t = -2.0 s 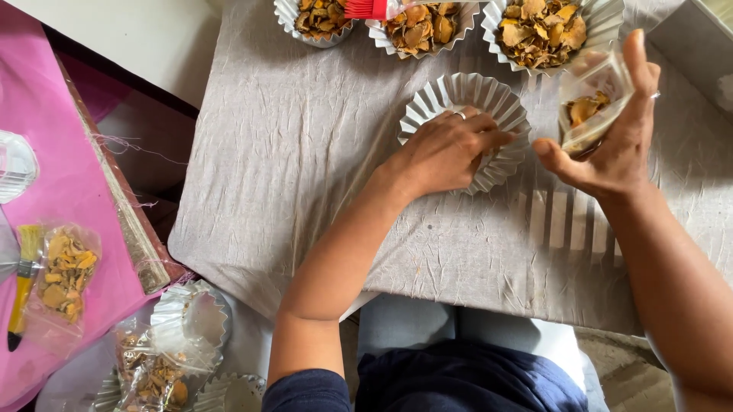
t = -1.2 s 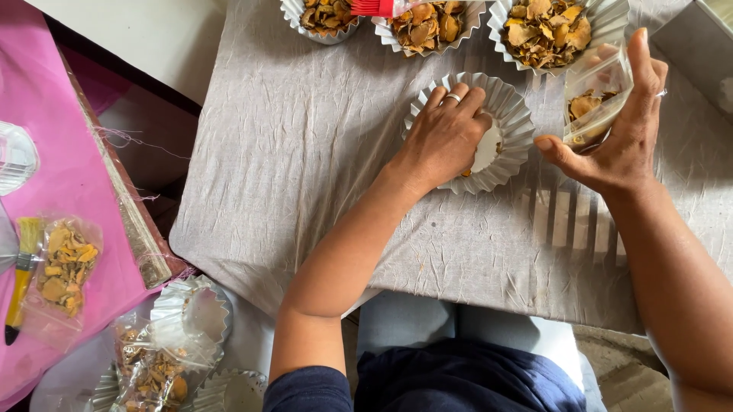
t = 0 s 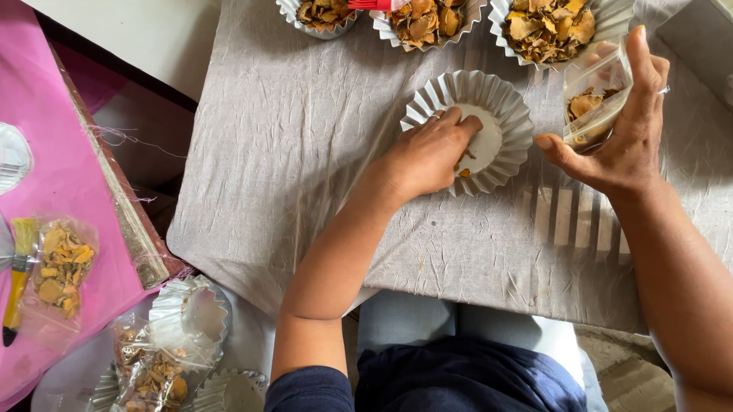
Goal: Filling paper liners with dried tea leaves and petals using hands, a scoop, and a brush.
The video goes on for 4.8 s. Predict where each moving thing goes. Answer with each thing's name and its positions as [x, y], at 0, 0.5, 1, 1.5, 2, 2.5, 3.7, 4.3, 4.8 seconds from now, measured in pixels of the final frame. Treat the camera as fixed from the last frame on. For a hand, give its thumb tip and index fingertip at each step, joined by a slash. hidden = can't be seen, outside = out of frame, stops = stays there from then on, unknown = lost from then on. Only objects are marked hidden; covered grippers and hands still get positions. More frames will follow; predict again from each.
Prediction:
clear plastic bag of dried slices: [594, 101] [591, 102] [575, 115] [538, 128] [558, 115] [557, 115] [556, 115] [550, 117] [550, 118]
left hand: [442, 169]/[478, 130] [452, 157]/[470, 145] [468, 138]/[475, 136] [529, 133]/[540, 103] [461, 165]/[480, 163] [459, 162]/[469, 144] [427, 151]/[458, 129] [439, 153]/[461, 145] [441, 137]/[462, 127]
right hand: [539, 144]/[638, 41] [536, 145]/[634, 42] [526, 149]/[611, 52] [502, 164]/[564, 71] [513, 152]/[594, 55] [513, 154]/[590, 57] [514, 154]/[586, 60] [510, 154]/[579, 61] [508, 156]/[576, 62]

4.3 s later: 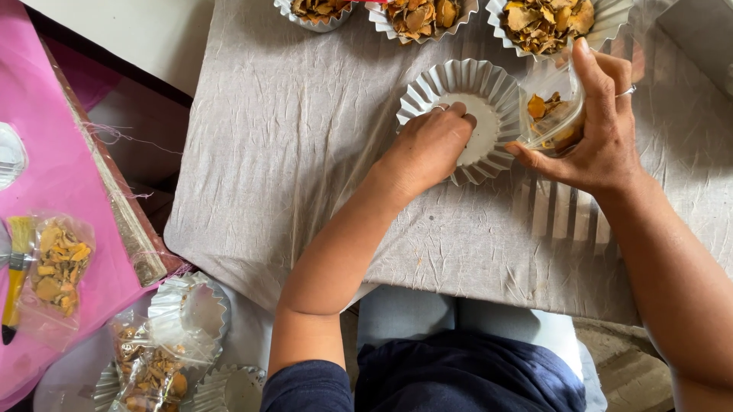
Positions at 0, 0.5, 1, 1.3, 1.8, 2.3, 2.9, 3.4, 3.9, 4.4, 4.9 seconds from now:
clear plastic bag of dried slices: [551, 109] [551, 110] [536, 124] [541, 119] [546, 119] [548, 117] [547, 118] [546, 120] [537, 129] [548, 127] [537, 148]
left hand: [438, 147]/[460, 139] [440, 131]/[461, 120] [521, 106]/[523, 89] [489, 85]/[496, 80] [440, 139]/[451, 141] [441, 141]/[458, 132] [422, 137]/[442, 138] [451, 120]/[461, 118] [522, 114]/[529, 100] [534, 147]/[526, 133] [527, 161]/[537, 127]
right hand: [510, 147]/[580, 51] [509, 149]/[577, 52] [501, 157]/[555, 61] [502, 155]/[564, 58] [504, 155]/[567, 58] [506, 154]/[571, 56] [504, 153]/[570, 56] [504, 155]/[567, 57] [499, 163]/[555, 66] [503, 159]/[588, 54] [577, 99]/[558, 100]

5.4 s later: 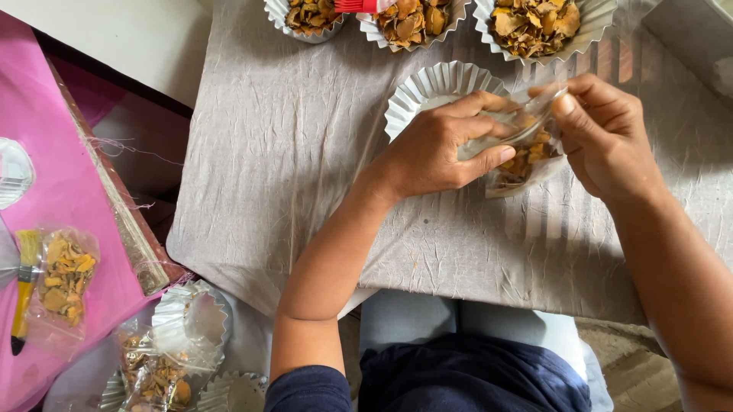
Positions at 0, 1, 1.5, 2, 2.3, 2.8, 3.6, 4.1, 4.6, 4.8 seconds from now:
clear plastic bag of dried slices: [529, 149] [516, 186] [469, 249] [412, 397] outside [180, 392] [156, 371] [152, 371] [146, 394] [146, 394]
small fluted tin of dried slices: [308, 14] [308, 14] [308, 14] [308, 14] [308, 14] [308, 14] [308, 14] [308, 14] [308, 14] outside
left hand: [509, 156]/[518, 132] [510, 150]/[485, 148] [509, 219]/[489, 219] [400, 318]/[447, 330] [212, 360]/[248, 370] [201, 396]/[225, 399] outside/[198, 378] [187, 408]/[180, 362] [293, 92]/[295, 47] [322, 53]/[311, 26]
right hand: [559, 106]/[544, 99] [532, 125]/[525, 136] [601, 88]/[574, 125] [554, 94]/[553, 110] [545, 97]/[549, 106] [541, 97]/[540, 96] [533, 105]/[536, 106] [535, 105]/[538, 105] [497, 163]/[500, 120] [489, 194]/[487, 137]

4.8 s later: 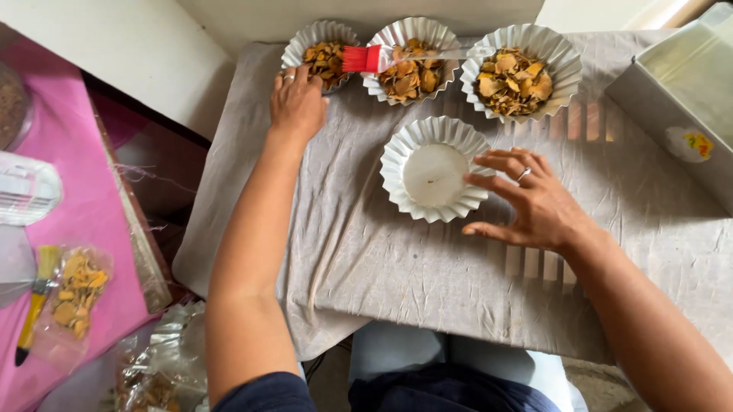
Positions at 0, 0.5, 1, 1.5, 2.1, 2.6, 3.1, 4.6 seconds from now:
large fluted metal tin: [436, 168] [466, 180] [524, 181] [527, 181] [522, 178] [536, 180] stops
small fluted tin of dried slices: [322, 57] [312, 161] [411, 172] stops
red silicone brush with clear handle: [412, 56] [412, 56] [412, 56] [416, 56] [313, 88] [322, 90] [328, 89] [346, 130]
left hand: [326, 100]/[317, 78] [326, 204]/[330, 189] [445, 213]/[427, 181] [400, 70]/[405, 46] [347, 103]/[349, 95] [350, 107]/[349, 101] [357, 108]/[357, 103] [397, 124]/[376, 118]
right hand: [468, 233]/[465, 182] [483, 227]/[502, 195] [527, 174]/[571, 173] [505, 177]/[537, 172] [495, 177]/[516, 163] [455, 184]/[456, 160] [438, 162]/[450, 156] [422, 189]/[441, 179]

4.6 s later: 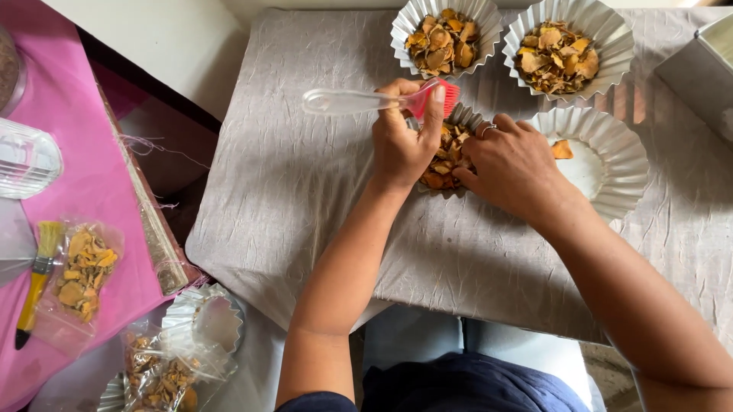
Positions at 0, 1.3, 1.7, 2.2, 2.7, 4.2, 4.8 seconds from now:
red silicone brush with clear handle: [383, 101] [379, 114] [377, 107] [383, 101] [390, 95] [390, 129] [391, 121]
left hand: [443, 95]/[418, 88] [442, 98]/[419, 101] [446, 100]/[425, 99] [442, 99]/[431, 98] [440, 94]/[426, 84] [451, 110]/[440, 99] [455, 112]/[446, 98]
right hand: [454, 170]/[473, 161] [465, 162]/[467, 150] [485, 137]/[480, 126] [586, 152]/[587, 148] [457, 161]/[450, 146] [566, 149]/[560, 135] [484, 163]/[486, 159]

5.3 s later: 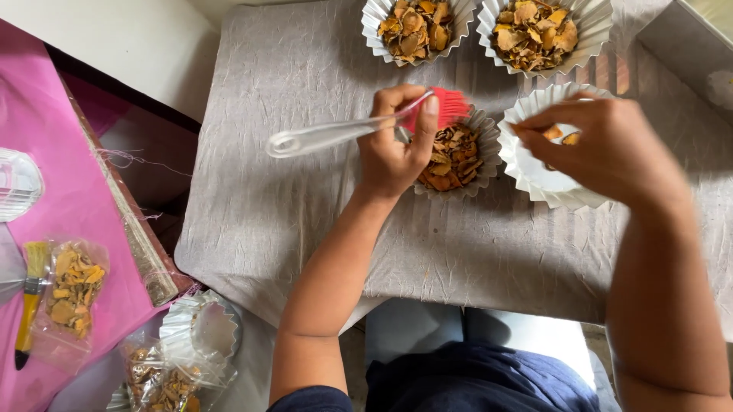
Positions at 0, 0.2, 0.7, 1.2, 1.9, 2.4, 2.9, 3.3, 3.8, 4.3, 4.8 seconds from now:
red silicone brush with clear handle: [370, 125] [359, 119] [358, 116] [335, 135] [376, 133] [363, 134] [380, 136] [371, 130] [370, 128] [395, 120] [385, 96]
left hand: [435, 109]/[427, 99] [424, 102]/[413, 88] [422, 97]/[411, 85] [406, 108]/[395, 99] [436, 112]/[429, 103] [430, 112]/[421, 102] [442, 124]/[436, 118] [431, 115]/[425, 107] [432, 113]/[426, 105] [446, 119]/[442, 116] [426, 93]/[419, 91]
right hand: [527, 145]/[521, 130] [541, 161]/[573, 160] [437, 164]/[437, 158] [469, 135]/[467, 128] [514, 141]/[521, 126] [467, 151]/[472, 146] [491, 118]/[487, 123] [491, 154]/[497, 142] [445, 163]/[446, 162] [515, 97]/[519, 94] [469, 148]/[472, 132]

